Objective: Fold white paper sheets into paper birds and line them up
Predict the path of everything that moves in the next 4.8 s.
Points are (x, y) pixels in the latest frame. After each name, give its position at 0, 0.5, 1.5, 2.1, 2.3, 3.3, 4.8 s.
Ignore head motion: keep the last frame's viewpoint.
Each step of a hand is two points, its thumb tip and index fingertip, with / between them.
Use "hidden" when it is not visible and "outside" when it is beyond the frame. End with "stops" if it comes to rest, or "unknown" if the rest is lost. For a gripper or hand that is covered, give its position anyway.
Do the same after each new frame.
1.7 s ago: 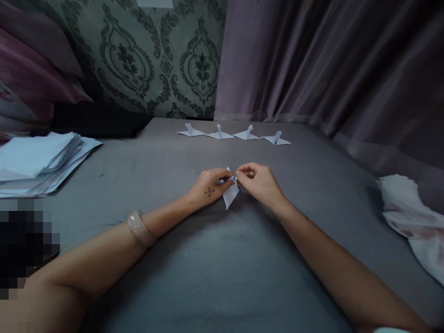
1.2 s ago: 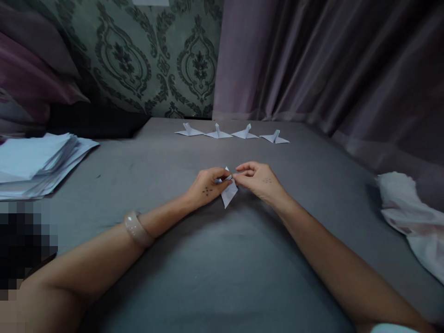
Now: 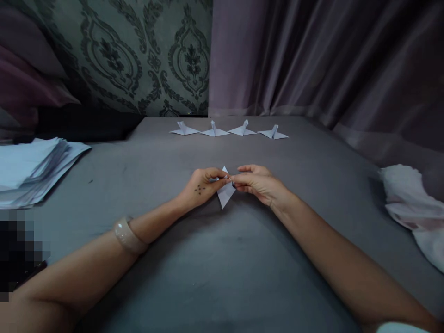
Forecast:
white paper bird: (225, 191) (225, 192) (225, 191) (225, 191) (225, 191) (222, 171) (224, 182)
left hand: (231, 180)/(232, 180) (231, 180)/(234, 181) (230, 180)/(232, 181) (230, 180)/(233, 180) (230, 180)/(232, 180) (220, 181)/(216, 175) (225, 169)/(221, 176)
right hand: (231, 179)/(237, 169) (232, 179)/(235, 175) (231, 178)/(237, 174) (233, 180)/(234, 170) (234, 180)/(233, 170) (228, 186)/(224, 175) (233, 181)/(230, 186)

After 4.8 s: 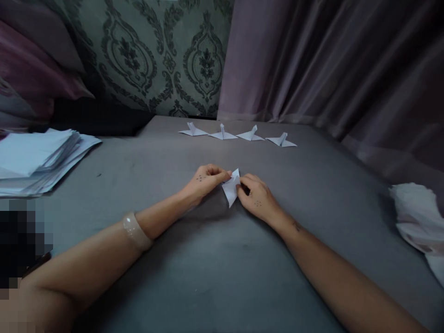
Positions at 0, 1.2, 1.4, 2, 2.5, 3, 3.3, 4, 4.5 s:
left hand: (233, 173)/(228, 181) (231, 176)/(228, 179) (232, 176)/(229, 179) (230, 178)/(224, 180) (229, 178)/(225, 179) (229, 177)/(225, 179) (223, 185)/(229, 175) (225, 183)/(230, 176) (226, 180)/(229, 176)
right hand: (240, 186)/(237, 191) (237, 178)/(232, 179) (237, 179)/(232, 179) (236, 179)/(232, 181) (236, 179)/(232, 180) (235, 180)/(234, 173) (239, 187)/(236, 182) (236, 182)/(233, 178) (235, 182)/(232, 181)

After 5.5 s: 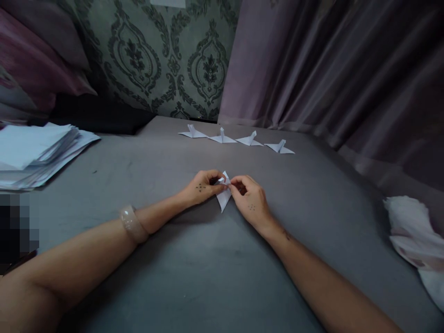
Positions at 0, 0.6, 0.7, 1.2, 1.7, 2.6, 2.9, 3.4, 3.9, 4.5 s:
white paper bird: (224, 192) (224, 192) (225, 192) (224, 192) (224, 193) (224, 192) (223, 190) (226, 187) (226, 184) (221, 182)
left hand: (229, 187)/(227, 184) (229, 186)/(229, 187) (230, 187)/(230, 187) (229, 187)/(230, 188) (229, 187)/(232, 186) (230, 184)/(230, 184) (229, 181)/(228, 181) (227, 184)/(222, 179) (228, 184)/(221, 175) (227, 165)/(220, 177)
right hand: (232, 185)/(230, 185) (231, 179)/(230, 189) (232, 181)/(231, 191) (230, 183)/(230, 186) (230, 183)/(231, 188) (231, 186)/(235, 191) (230, 183)/(231, 177) (236, 180)/(234, 171) (230, 191)/(225, 182) (233, 188)/(222, 180)

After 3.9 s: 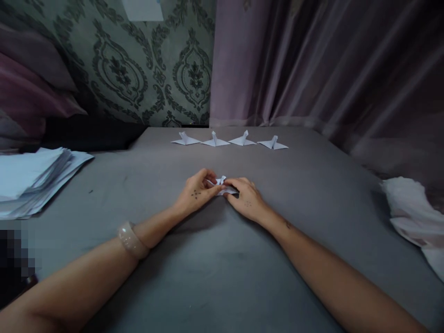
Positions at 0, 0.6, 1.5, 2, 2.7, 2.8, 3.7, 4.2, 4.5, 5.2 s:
white paper bird: (222, 187) (218, 187) (219, 186) (219, 187) (228, 189) (228, 189) (228, 191) (225, 187) (217, 180) (156, 140)
left hand: (224, 187)/(216, 179) (221, 168)/(216, 181) (221, 170)/(221, 168) (223, 172)/(220, 170) (217, 189)/(215, 183) (217, 186)/(218, 177) (218, 181)/(220, 181) (223, 188)/(213, 188) (209, 181)/(206, 183) (157, 145)/(157, 145)
right hand: (227, 193)/(221, 185) (230, 190)/(218, 183) (231, 190)/(219, 185) (230, 191)/(219, 186) (233, 186)/(225, 180) (231, 188)/(223, 183) (228, 191)/(221, 186) (231, 191)/(223, 183) (236, 187)/(230, 176) (235, 185)/(230, 178)

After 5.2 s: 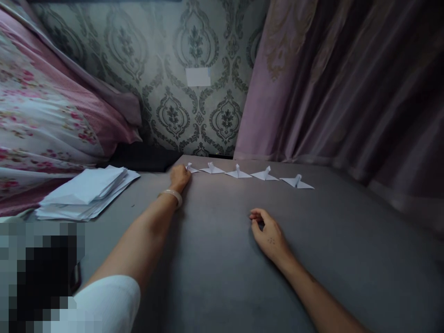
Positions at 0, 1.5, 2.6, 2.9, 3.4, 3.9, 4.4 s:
white paper sheet: (86, 185) (86, 185) (84, 142) (84, 128) (235, 210) (231, 226) (238, 227)
left hand: (188, 171)/(187, 171) (79, 181)/(74, 183) unknown
right hand: (256, 222)/(251, 213) (254, 221)/(251, 211) (254, 221)/(250, 212) (254, 221)/(249, 212) (250, 227)/(258, 202) (256, 242)/(241, 229) (259, 237)/(248, 230)

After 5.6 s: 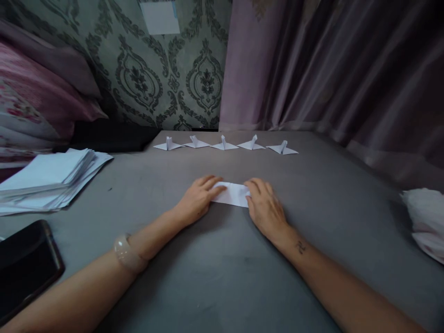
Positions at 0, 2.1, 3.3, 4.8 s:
white paper sheet: (231, 194) (219, 182) (225, 193) (224, 195)
left hand: (213, 196)/(226, 189) (215, 181)/(218, 184) (218, 198)/(214, 190) (219, 215)/(216, 215)
right hand: (251, 197)/(242, 191) (254, 193)/(252, 172) (235, 196)/(237, 184) (244, 210)/(233, 210)

